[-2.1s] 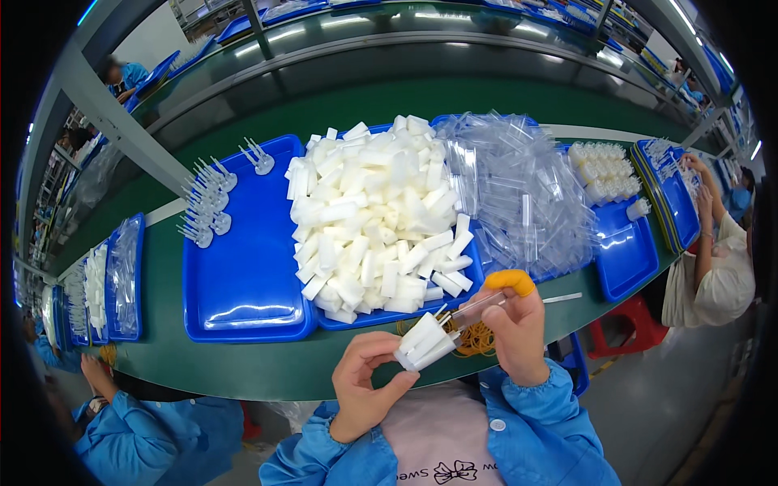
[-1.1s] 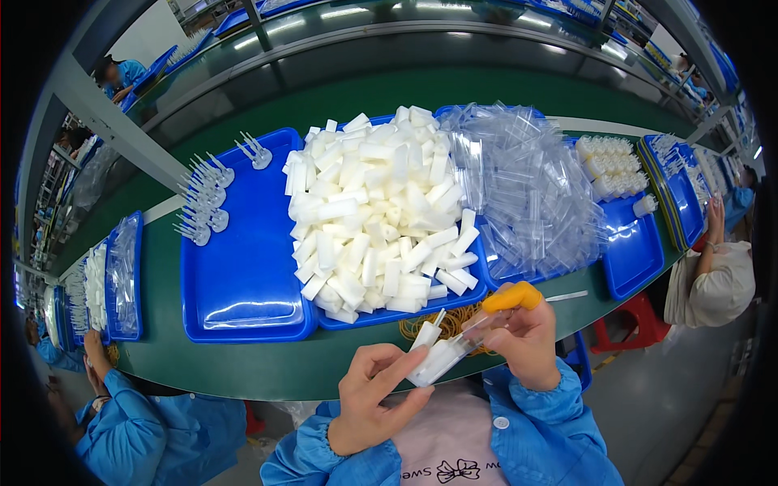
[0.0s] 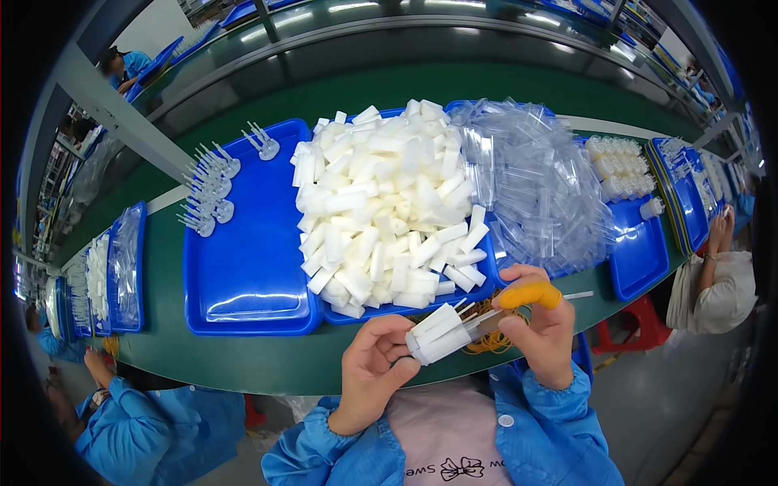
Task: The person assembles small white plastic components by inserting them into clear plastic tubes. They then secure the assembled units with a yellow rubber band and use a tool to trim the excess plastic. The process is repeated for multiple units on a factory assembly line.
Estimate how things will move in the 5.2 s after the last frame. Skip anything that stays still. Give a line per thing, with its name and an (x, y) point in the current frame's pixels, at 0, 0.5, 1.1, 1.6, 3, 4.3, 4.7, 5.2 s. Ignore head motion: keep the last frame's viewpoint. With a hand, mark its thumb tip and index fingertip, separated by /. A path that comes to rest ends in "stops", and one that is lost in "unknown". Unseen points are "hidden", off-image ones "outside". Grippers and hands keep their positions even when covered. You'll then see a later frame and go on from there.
clear plastic sleeve piece: (480, 326) (453, 356) (443, 350) (433, 348) hidden hidden hidden hidden
clear plastic sleeve piece: hidden hidden hidden (543, 241) (473, 341) (436, 348) hidden hidden
clear plastic sleeve piece: hidden hidden hidden hidden hidden (502, 245) (509, 242) (493, 318)
left hand: (420, 365)/(409, 326) (428, 372)/(416, 341) (426, 369)/(413, 332) (406, 364)/(396, 324) (428, 371)/(412, 332) (412, 364)/(399, 330) (415, 365)/(402, 330) (431, 374)/(413, 343)
right hand: (499, 322)/(503, 301) (470, 356)/(476, 336) (464, 348)/(470, 323) (529, 251)/(548, 235) (495, 344)/(497, 315) (496, 265)/(505, 232) (521, 253)/(520, 237) (523, 305)/(512, 295)

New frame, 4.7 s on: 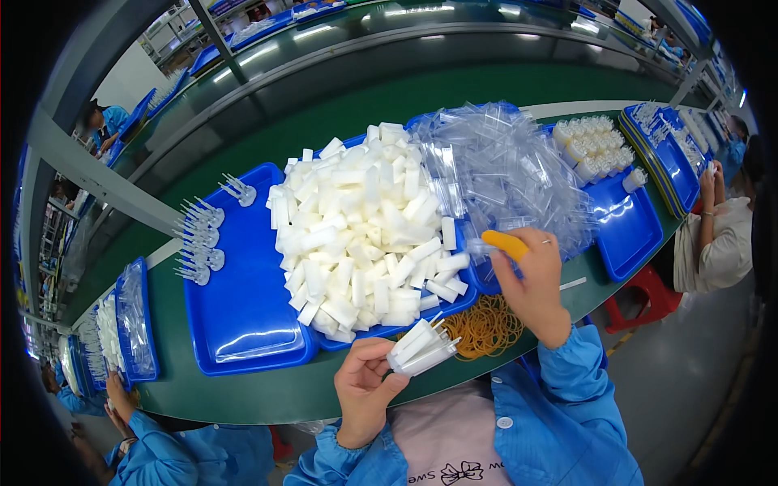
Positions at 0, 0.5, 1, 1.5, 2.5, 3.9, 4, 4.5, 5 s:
white foam and pronged plastic base assembly: (421, 349) (428, 354) (433, 356) (436, 354) (445, 360) (437, 363) (436, 360) (424, 347) (424, 347)
clear plastic sleeve piece: (483, 248) (473, 325) (473, 331) (471, 335) (468, 350) (444, 371) (443, 368) (433, 357) hidden
left hand: (409, 379)/(391, 347) (425, 385)/(402, 359) (428, 389)/(406, 366) (433, 387)/(410, 346) (436, 391)/(436, 356) (429, 395)/(406, 361) (426, 390)/(405, 357) (408, 377)/(390, 346) (409, 376)/(392, 345)
right hand: (497, 256)/(493, 241) (501, 308)/(489, 301) (495, 308)/(480, 306) (495, 311)/(480, 310) (488, 351)/(486, 333) (464, 374)/(470, 358) (463, 370)/(467, 352) (491, 252)/(478, 239) (498, 244)/(493, 235)

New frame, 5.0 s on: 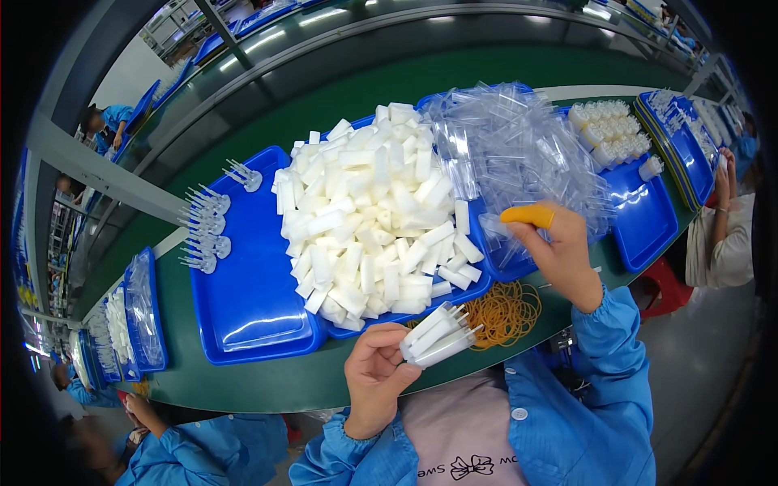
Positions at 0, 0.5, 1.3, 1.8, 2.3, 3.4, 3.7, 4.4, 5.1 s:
white foam and pronged plastic base assembly: (435, 338) (438, 336) (420, 334) (435, 339) (442, 344) (461, 355) (458, 353) (457, 373) (456, 370)
clear plastic sleeve piece: (498, 226) (487, 240) (486, 268) (486, 312) (485, 319) (490, 353) (477, 355) hidden hidden
left hand: (419, 368)/(401, 335) (420, 369)/(402, 335) (408, 364)/(385, 331) (420, 371)/(402, 337) (437, 377)/(419, 333) (444, 388)/(455, 358) (448, 390)/(451, 355) (437, 370)/(471, 351) (438, 366)/(469, 352)
right hand: (514, 230)/(509, 220) (505, 235)/(489, 229) (497, 286)/(494, 259) (508, 322)/(492, 289) (500, 329)/(477, 298) (514, 345)/(498, 320) (505, 348)/(492, 323) (471, 410)/(450, 341) (457, 396)/(445, 327)

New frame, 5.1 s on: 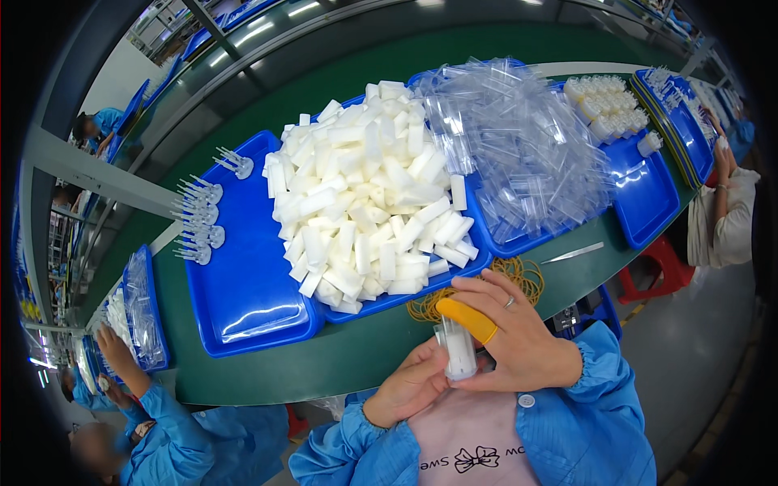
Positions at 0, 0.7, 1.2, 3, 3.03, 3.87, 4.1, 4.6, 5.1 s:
white foam and pronged plastic base assembly: (458, 351) (408, 365) (411, 370) (421, 339) (409, 338) (409, 338) (423, 342) (445, 339) (440, 338)
yellow rubber band: hidden (513, 268) (521, 264) (423, 348) (412, 348) (411, 345) (424, 353) (436, 347) (434, 347)
metal tweezers: (574, 253) (574, 253) (574, 253) (574, 253) (574, 253) (589, 259) (599, 247) (517, 267) (501, 280)
left hand: (440, 347)/(471, 332) (387, 365)/(425, 338) (438, 387)/(431, 331) (462, 353)/(431, 287) (449, 354)/(425, 289) (402, 360)/(424, 307) (421, 361)/(432, 309) (463, 362)/(445, 300) (461, 360)/(441, 302)
right hand: (460, 378)/(445, 305) (521, 268)/(525, 260) (524, 266)/(528, 261) (501, 328)/(504, 291) (522, 311)/(526, 280) (587, 264)/(586, 254) (585, 252)/(578, 249) (496, 285)/(480, 292) (478, 300)/(468, 303)

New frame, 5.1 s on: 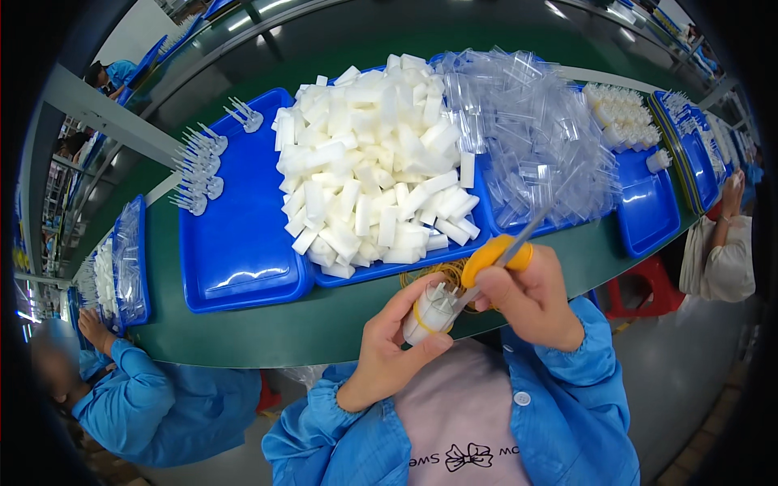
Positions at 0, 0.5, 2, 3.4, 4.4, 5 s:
white foam and pronged plastic base assembly: (432, 313) (434, 311) (434, 315) (430, 326) (432, 311) (458, 321)
yellow rubber band: (424, 322) (427, 319) (432, 326) (427, 335) (430, 315) (458, 320)
metal tweezers: (504, 256) (508, 237) (509, 243) (510, 248) (558, 253) (558, 252)
left hand: (452, 339)/(436, 278) (451, 329)/(437, 274) (418, 308)/(442, 280) (406, 303)/(454, 309) (405, 292)/(450, 284) (437, 314)/(472, 299)
right hand: (479, 273)/(467, 277) (486, 253)/(468, 255) (496, 252)/(480, 260) (492, 264)/(472, 269) (565, 265)/(572, 237) (457, 354)/(465, 286)

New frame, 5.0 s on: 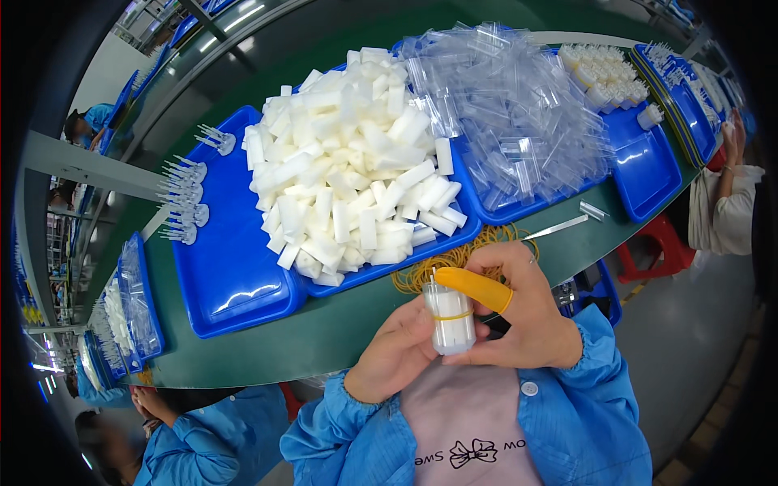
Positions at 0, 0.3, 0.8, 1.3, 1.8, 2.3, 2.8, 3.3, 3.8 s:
white foam and pronged plastic base assembly: (451, 318) (443, 318) (448, 320) (446, 317) (440, 315) (448, 309) (447, 300) (455, 323) (451, 314)
left hand: (425, 316)/(466, 291) (427, 335)/(455, 286) (430, 324)/(459, 286) (432, 322)/(452, 280) (424, 320)/(449, 280) (418, 308)/(461, 292) (423, 322)/(457, 292) (440, 355)/(423, 302) (425, 320)/(445, 283)
right hand: (455, 352)/(452, 282) (455, 362)/(448, 279) (451, 362)/(440, 281) (446, 355)/(444, 281) (446, 358)/(437, 280) (445, 347)/(444, 276) (450, 355)/(445, 259) (466, 357)/(455, 310) (450, 345)/(452, 278)

